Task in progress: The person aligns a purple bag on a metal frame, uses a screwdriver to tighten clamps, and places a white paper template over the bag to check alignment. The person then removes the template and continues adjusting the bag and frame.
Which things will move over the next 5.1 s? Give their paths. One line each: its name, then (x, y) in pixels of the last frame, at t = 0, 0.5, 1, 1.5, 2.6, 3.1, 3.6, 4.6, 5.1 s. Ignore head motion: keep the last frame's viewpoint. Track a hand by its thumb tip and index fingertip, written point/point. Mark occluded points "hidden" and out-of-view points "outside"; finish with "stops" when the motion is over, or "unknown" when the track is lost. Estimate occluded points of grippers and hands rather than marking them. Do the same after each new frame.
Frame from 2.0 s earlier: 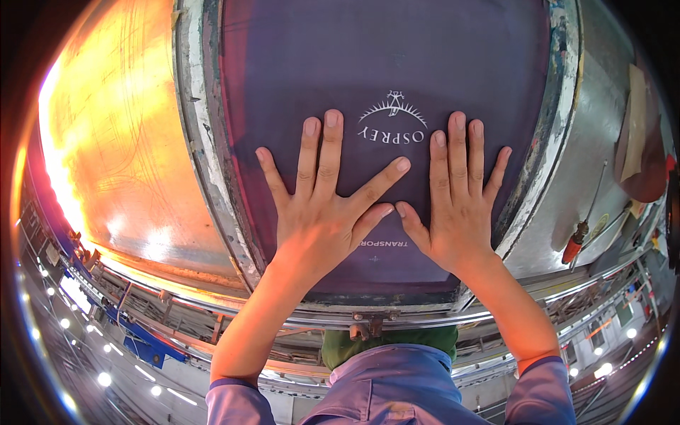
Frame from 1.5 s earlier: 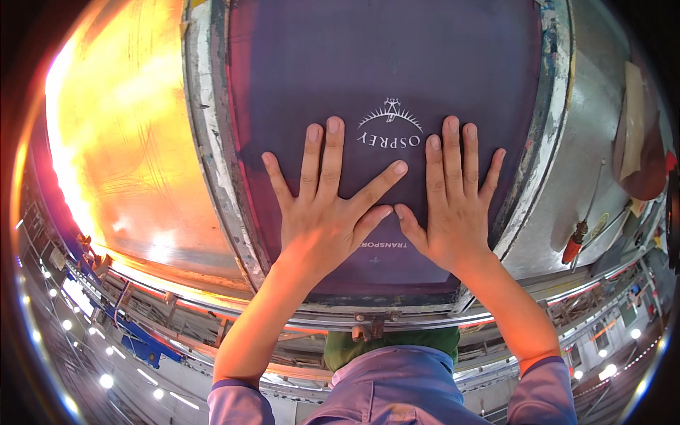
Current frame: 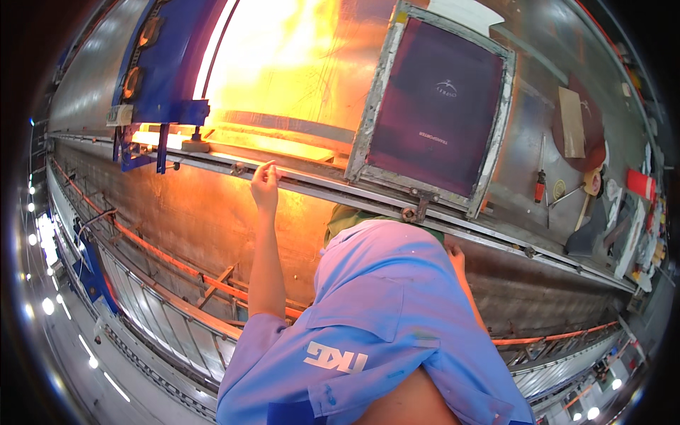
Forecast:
left hand: (272, 166)/(274, 161) (216, 174)/(216, 171) (189, 178)/(192, 177) (158, 134)/(147, 128) (338, 137)/(341, 123) (381, 170)/(385, 154) (384, 178)/(386, 164) (453, 73)/(453, 61) (451, 92)/(448, 77)

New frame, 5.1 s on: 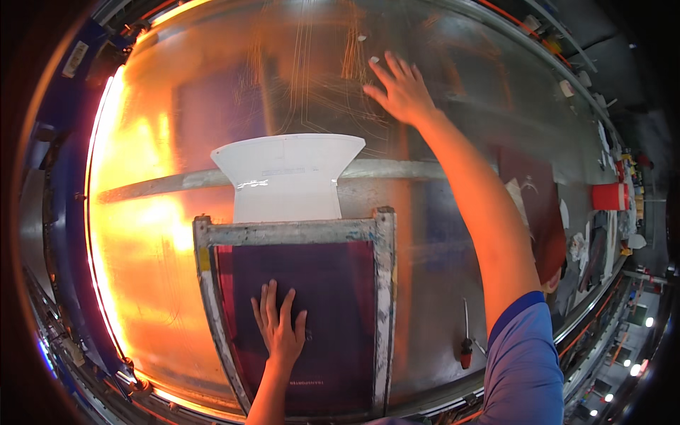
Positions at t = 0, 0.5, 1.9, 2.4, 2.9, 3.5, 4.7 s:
left hand: (302, 311)/(291, 292) (305, 322)/(290, 303) (315, 322)/(305, 300) (264, 334)/(260, 319) (287, 360)/(285, 339) (293, 408)/(293, 389) (324, 409)/(319, 392)
right hand: (366, 90)/(373, 60) (363, 60)/(361, 42) (275, 117)/(273, 97) (367, 389)/(363, 380) (311, 363)/(302, 341) (325, 408)/(320, 390) (417, 393)/(417, 395)

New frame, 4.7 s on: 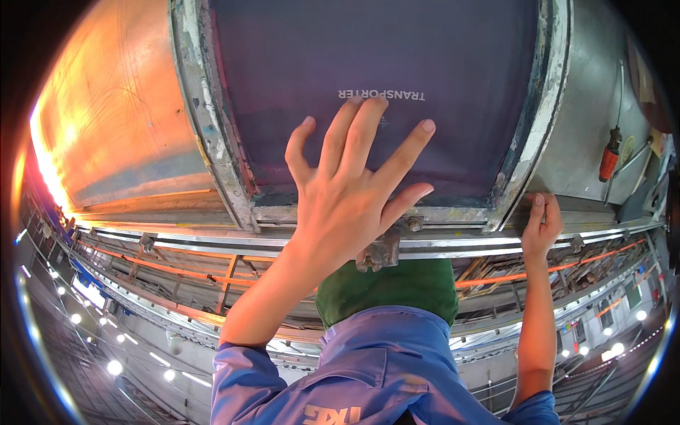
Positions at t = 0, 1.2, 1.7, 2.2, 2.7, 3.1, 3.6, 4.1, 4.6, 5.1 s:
metal screen-printing frame with purple mesh: (377, 27) (377, 27) (377, 27) (377, 27) (377, 27) (377, 27) (377, 27) outside hidden hidden
left hand: (418, 183)/(422, 131) (381, 30)/outside (427, 67)/outside (427, 68)/outside (437, 49)/outside (442, 44)/outside outside (262, 107)/(211, 93) (185, 73)/(209, 80) (180, 201)/(221, 174)
right hand: (538, 195)/(532, 198) (533, 198)/(527, 204) (530, 201)/(525, 208) (529, 202)/(524, 210) (528, 204)/(523, 212) (525, 206)/(524, 213) (518, 197)/(521, 211) (494, 157)/(503, 151) unknown

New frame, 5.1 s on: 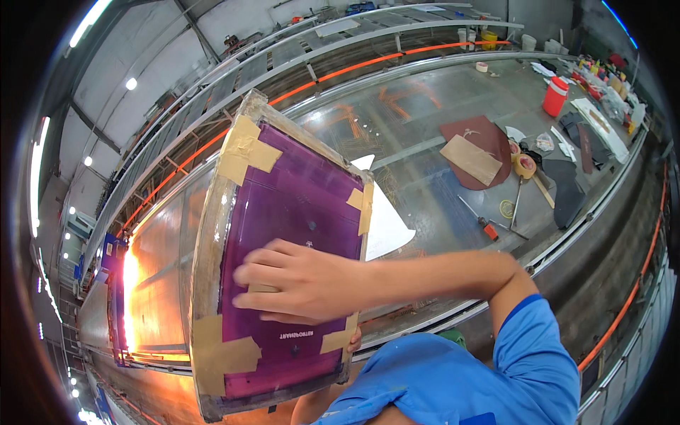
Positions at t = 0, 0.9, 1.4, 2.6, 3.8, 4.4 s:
metal screen-printing frame with purple mesh: (289, 255) (349, 203) (396, 247) (392, 256) stops
roll of tan packing tape: (524, 166) (524, 166) (524, 166) (524, 166) (505, 247) (385, 360)
left hand: (325, 320)/(339, 323) (324, 305)/(362, 286) (333, 304)/(354, 299) (333, 331)/(329, 330) (502, 280)/(481, 236) (386, 346)/(371, 325)
right hand: (268, 318)/(238, 299) (356, 99)/(367, 102) (446, 193)/(449, 207) (505, 206)/(506, 204) (493, 237)/(479, 241) (411, 352)/(403, 342)

